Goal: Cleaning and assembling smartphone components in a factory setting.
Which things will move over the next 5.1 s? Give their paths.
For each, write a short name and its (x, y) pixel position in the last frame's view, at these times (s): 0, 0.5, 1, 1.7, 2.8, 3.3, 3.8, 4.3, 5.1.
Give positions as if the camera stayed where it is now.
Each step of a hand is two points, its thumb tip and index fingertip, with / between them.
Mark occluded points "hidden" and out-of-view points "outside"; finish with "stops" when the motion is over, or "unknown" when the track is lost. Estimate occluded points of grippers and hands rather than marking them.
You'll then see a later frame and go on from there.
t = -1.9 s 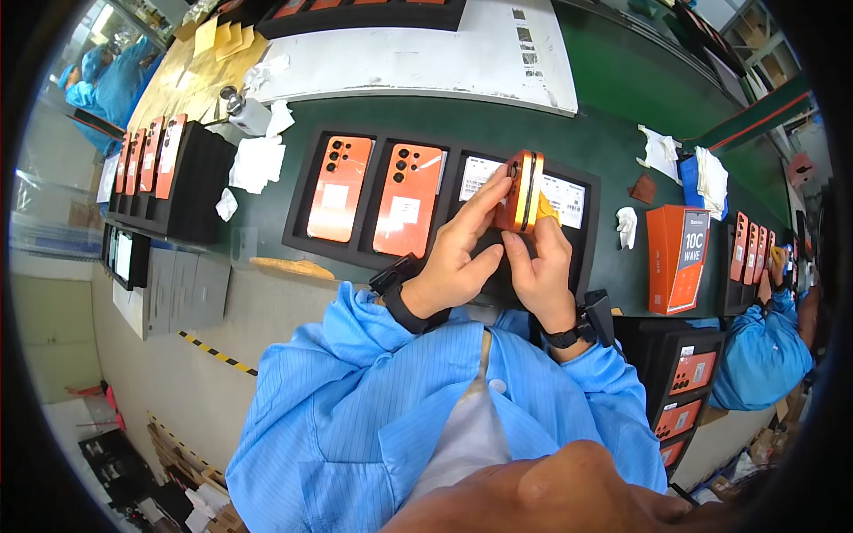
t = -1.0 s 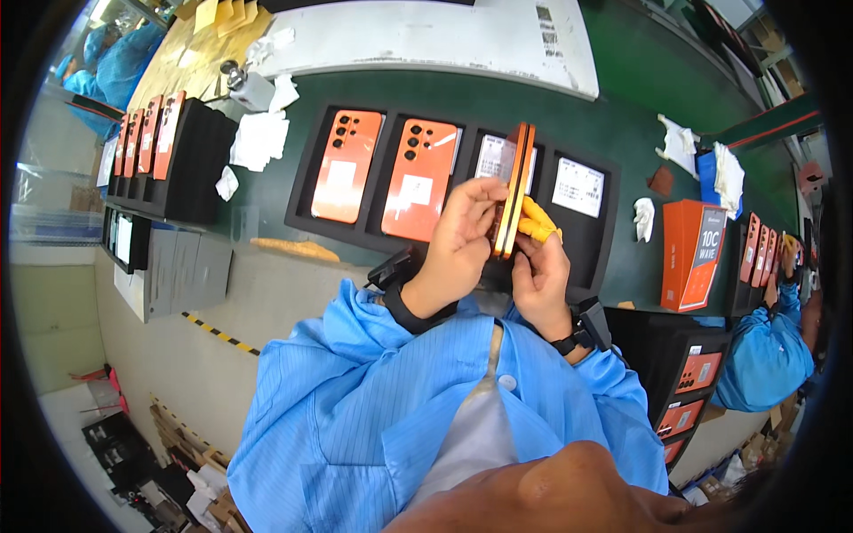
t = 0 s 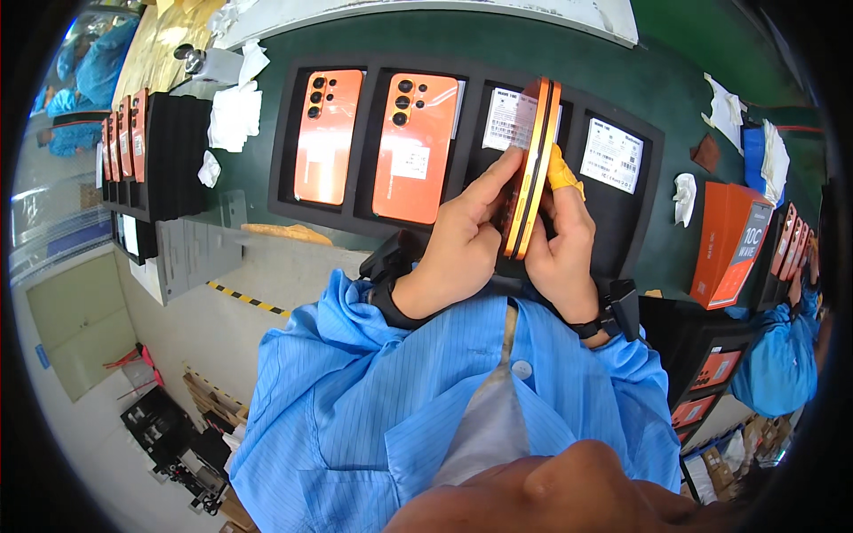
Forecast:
orange smartphone: (526, 168) (556, 160) (550, 251) (555, 275) (619, 316) (587, 246) (559, 159) (561, 145) (591, 156)
orange smartphone: (540, 171) (585, 167) (578, 278) (581, 309) (638, 314) (689, 310) (689, 207) (638, 168) (671, 172)
left hand: (491, 227)/(518, 149) (495, 217)/(534, 149) (543, 259)/(518, 135) (553, 272)/(584, 165) (533, 256)/(566, 155) (517, 197)/(537, 123) (503, 168)/(571, 179) (505, 191)/(565, 180) (369, 150)/(393, 116)
right hand: (533, 207)/(539, 158) (555, 212)/(571, 161) (553, 241)/(569, 198) (567, 243)/(570, 198) (537, 255)/(590, 180) (617, 232)/(613, 217) (640, 222)/(646, 194) (556, 206)/(567, 168) (598, 219)/(622, 190)

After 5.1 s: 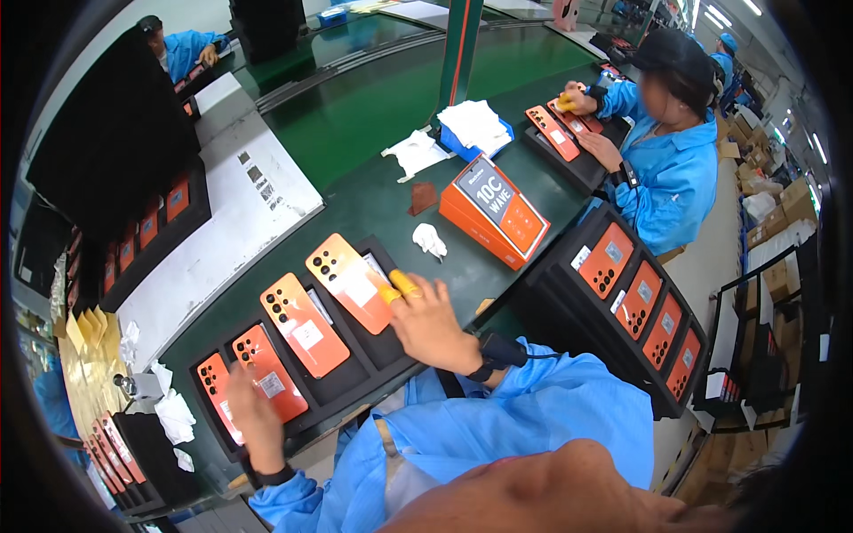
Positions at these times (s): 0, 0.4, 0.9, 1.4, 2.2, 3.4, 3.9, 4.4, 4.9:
orange smartphone: (219, 392) (219, 392) (219, 392) (219, 392) (252, 364) (250, 364) (227, 381) (283, 329) (288, 344)
orange smartphone: (271, 373) (271, 373) (271, 373) (271, 373) (285, 334) (296, 335) (300, 333) (293, 325) (297, 340)
black foam four-slot tray: (299, 357) (302, 356) (316, 344) (331, 325) stops
left hand: (255, 395)/(249, 368) (218, 425)/(209, 424) (232, 424)/(216, 415) (258, 413)/(236, 401) (297, 380)/(256, 361) (277, 380)/(240, 348) (226, 382)/(225, 392) (301, 341)/(296, 346) (332, 395)/(285, 349)
right hand: (396, 317)/(389, 288) (412, 300)/(398, 275) (430, 247)/(429, 244) (408, 273)/(407, 261) (316, 362)/(293, 323) (323, 336)/(327, 327) (324, 335)/(332, 328) (319, 342)/(327, 335) (309, 357)/(303, 332)

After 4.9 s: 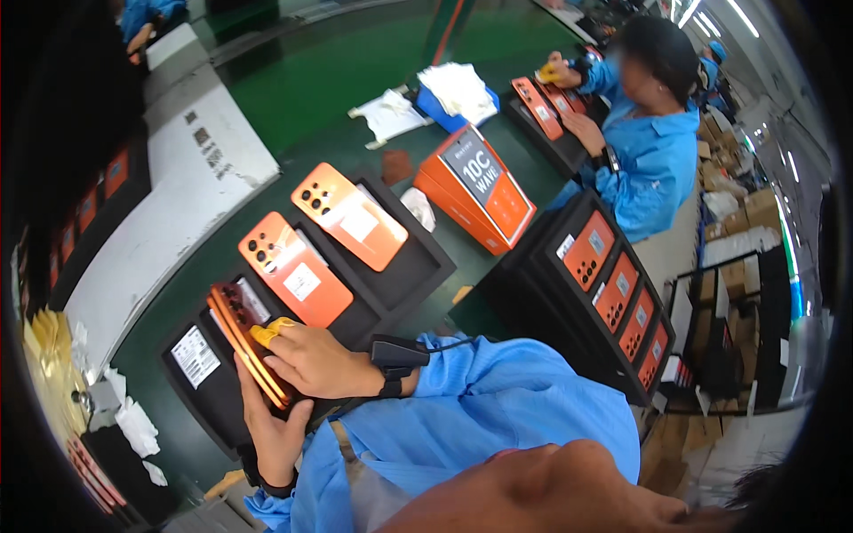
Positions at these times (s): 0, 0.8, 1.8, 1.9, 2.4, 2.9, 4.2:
orange smartphone: (244, 350) (240, 356) (237, 363) (238, 359) (236, 360) (231, 356) (211, 374)
orange smartphone: (253, 344) (251, 346) (237, 366) (232, 368) (223, 375) (222, 367) (203, 390)
left hand: (298, 399)/(240, 353) (304, 389)/(243, 351) (316, 378)/(249, 338) (319, 373)/(251, 330) (320, 383)/(246, 337) (298, 377)/(247, 309) (269, 391)/(211, 338)
right hand: (269, 361)/(259, 330) (272, 359)/(270, 345) (283, 344)/(276, 331) (287, 335)/(272, 318) (285, 336)/(276, 319) (277, 329)/(268, 315) (278, 346)/(254, 320)

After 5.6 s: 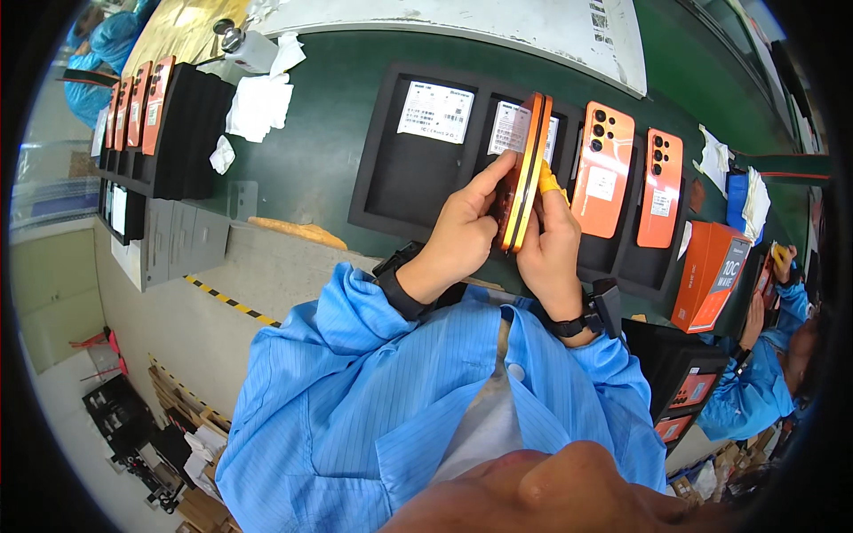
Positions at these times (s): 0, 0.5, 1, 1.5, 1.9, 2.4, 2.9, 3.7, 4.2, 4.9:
orange smartphone: (521, 172) (521, 180) (518, 177) (535, 157) (541, 169) (538, 203) (534, 215) (497, 203) (441, 111) (432, 106)
orange smartphone: (534, 175) (532, 183) (530, 180) (559, 157) (565, 171) (561, 207) (557, 218) (568, 232) (569, 123) (517, 156)
left hand: (493, 226)/(513, 150) (489, 244)/(509, 167) (490, 240)/(514, 159) (495, 231)/(525, 144) (487, 230)/(519, 151) (488, 242)/(519, 174) (514, 254)/(517, 150) (494, 224)/(511, 145) (411, 137)/(459, 120) (462, 202)/(470, 155)
right hand: (529, 204)/(532, 169) (530, 222)/(527, 186) (526, 207)/(531, 167) (545, 196)/(550, 152) (541, 209)/(555, 166) (542, 223)/(554, 189) (540, 228)/(553, 188) (580, 234)/(582, 242) (571, 182)/(577, 159) (647, 229)/(667, 212)

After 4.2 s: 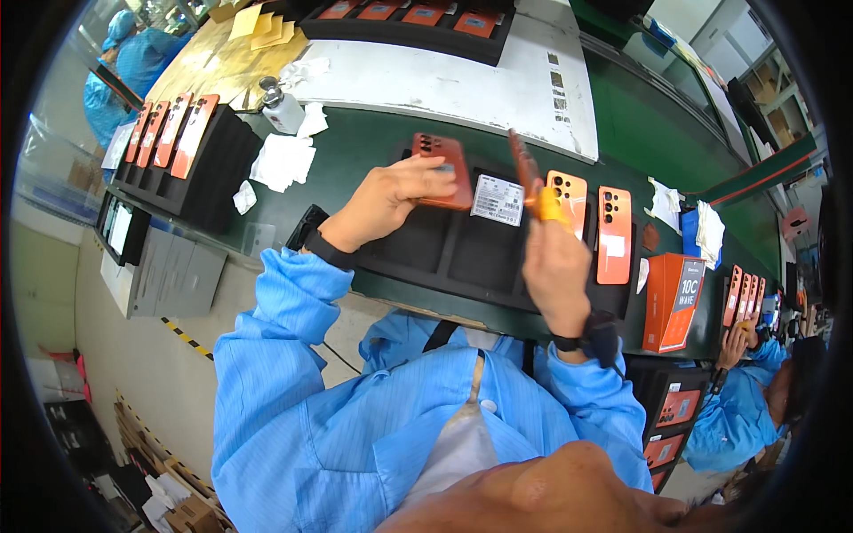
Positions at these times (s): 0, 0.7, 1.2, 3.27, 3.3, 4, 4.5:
orange smartphone: (441, 172) (432, 172) (408, 175) stops
orange smartphone: (528, 177) (489, 206) stops
left hand: (413, 197)/(451, 183) (449, 254)/(456, 216) (371, 250)/(404, 233) (473, 296)/(494, 271) (473, 299)/(493, 272) (478, 331)/(493, 290) (479, 332)/(495, 291)
right hand: (536, 229)/(539, 211) (605, 267)/(621, 250) (602, 297)/(616, 285) (751, 317)/(758, 311) (730, 304)/(738, 295) (547, 307)/(569, 280) (543, 307)/(565, 280)

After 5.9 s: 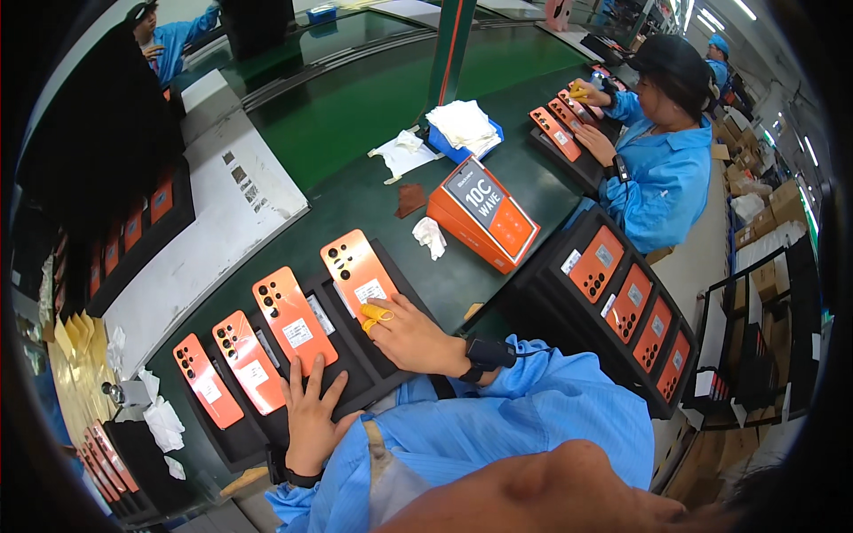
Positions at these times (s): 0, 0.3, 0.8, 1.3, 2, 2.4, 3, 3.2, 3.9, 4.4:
left hand: (360, 417)/(343, 379) (356, 418)/(337, 380) (374, 380)/(350, 337) (379, 343)/(356, 308) (357, 351)/(336, 311) (356, 353)/(340, 313) (390, 366)/(385, 339) (393, 365)/(386, 335) (391, 362)/(387, 333) (365, 354)/(346, 316)
right hand: (380, 341)/(367, 324) (380, 341)/(365, 327) (384, 347)/(367, 333) (413, 210)/(413, 190) (386, 345)/(377, 333) (387, 349)/(374, 337) (382, 321)/(381, 319) (384, 316)/(384, 314) (395, 310)/(399, 309) (369, 299)/(361, 295)

